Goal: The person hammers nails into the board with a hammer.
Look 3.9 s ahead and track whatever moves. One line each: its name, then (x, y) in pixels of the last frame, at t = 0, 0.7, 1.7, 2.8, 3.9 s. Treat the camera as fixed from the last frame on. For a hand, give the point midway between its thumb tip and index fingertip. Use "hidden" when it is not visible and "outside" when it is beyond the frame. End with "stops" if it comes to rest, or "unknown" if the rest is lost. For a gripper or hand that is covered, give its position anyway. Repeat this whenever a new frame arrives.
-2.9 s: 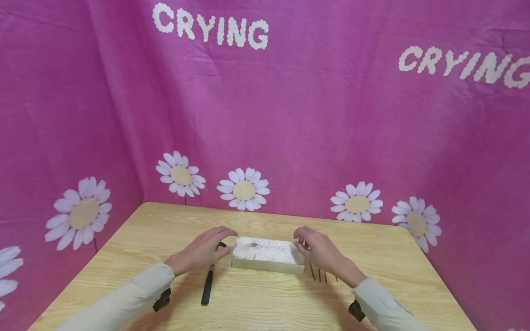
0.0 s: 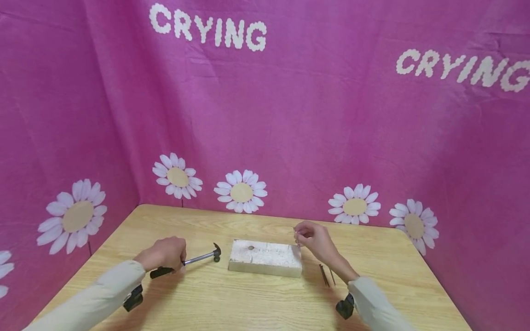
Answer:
small claw hammer: (190, 261) (212, 234) (236, 222) (235, 212) (236, 232)
dark metal nail: (296, 237) (271, 238) (259, 241) stops
left hand: (191, 264) (212, 238) (233, 228) (234, 223) (233, 231)
right hand: (297, 232) (273, 231) (262, 237) stops

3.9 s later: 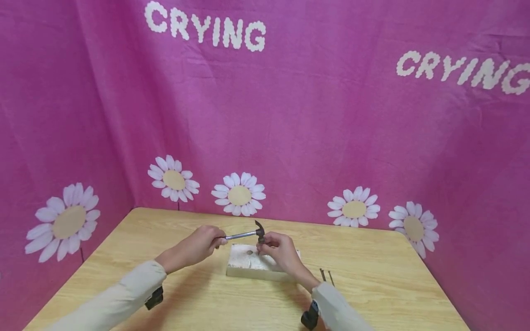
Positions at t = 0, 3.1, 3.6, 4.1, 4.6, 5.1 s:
small claw hammer: (234, 236) hidden (235, 225) (235, 228) stops
right hand: (262, 242) (262, 243) (261, 243) (264, 241) (291, 240) (334, 268)

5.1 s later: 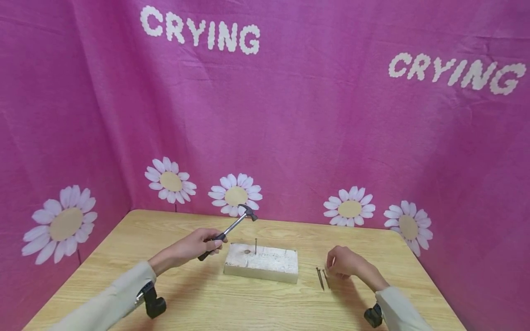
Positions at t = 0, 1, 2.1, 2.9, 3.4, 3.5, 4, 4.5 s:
small claw hammer: (229, 230) (228, 220) (232, 224) (232, 224) (234, 223) (235, 223) (239, 216) (239, 220)
dark metal nail: (326, 279) (326, 274) (271, 246) (265, 247) stops
right hand: (329, 267) (332, 270) (274, 238) (268, 241) stops

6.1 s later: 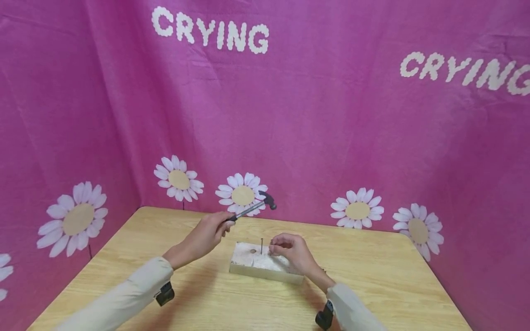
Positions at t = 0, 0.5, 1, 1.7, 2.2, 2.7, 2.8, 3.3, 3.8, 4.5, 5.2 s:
small claw hammer: (244, 212) (243, 224) (243, 235) (245, 225) (243, 235) (245, 236) (247, 228) (243, 241) stops
right hand: (273, 244) (273, 243) (273, 243) (274, 244) (274, 244) (273, 244) (274, 243) (274, 244) (275, 243) (300, 244) (330, 259)

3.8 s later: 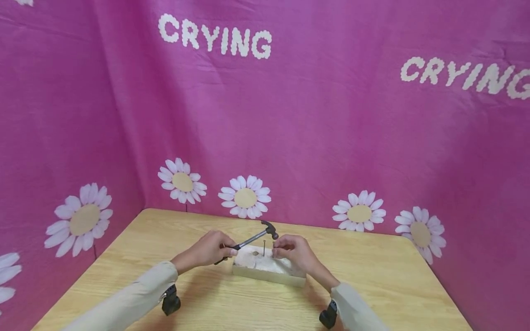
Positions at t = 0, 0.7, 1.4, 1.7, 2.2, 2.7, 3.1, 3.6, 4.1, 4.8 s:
dark metal nail: hidden (330, 283) (330, 283) (330, 283) (335, 283) (333, 279) (331, 270) (315, 253) (298, 247) (284, 248)
right hand: (277, 245) (302, 246) (332, 261) (334, 273) (334, 277) (337, 279) (330, 265) (315, 246) (300, 241) (287, 241)

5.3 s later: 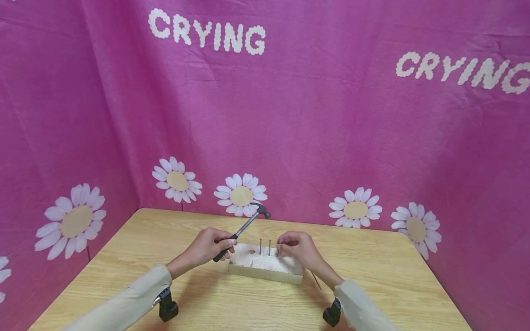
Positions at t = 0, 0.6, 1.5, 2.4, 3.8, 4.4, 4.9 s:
small claw hammer: (241, 230) (244, 227) (249, 225) (253, 221) (255, 223) (250, 235) (251, 230)
left hand: (241, 241) (241, 237) (244, 235) (247, 231) (248, 231) (242, 239) (244, 235)

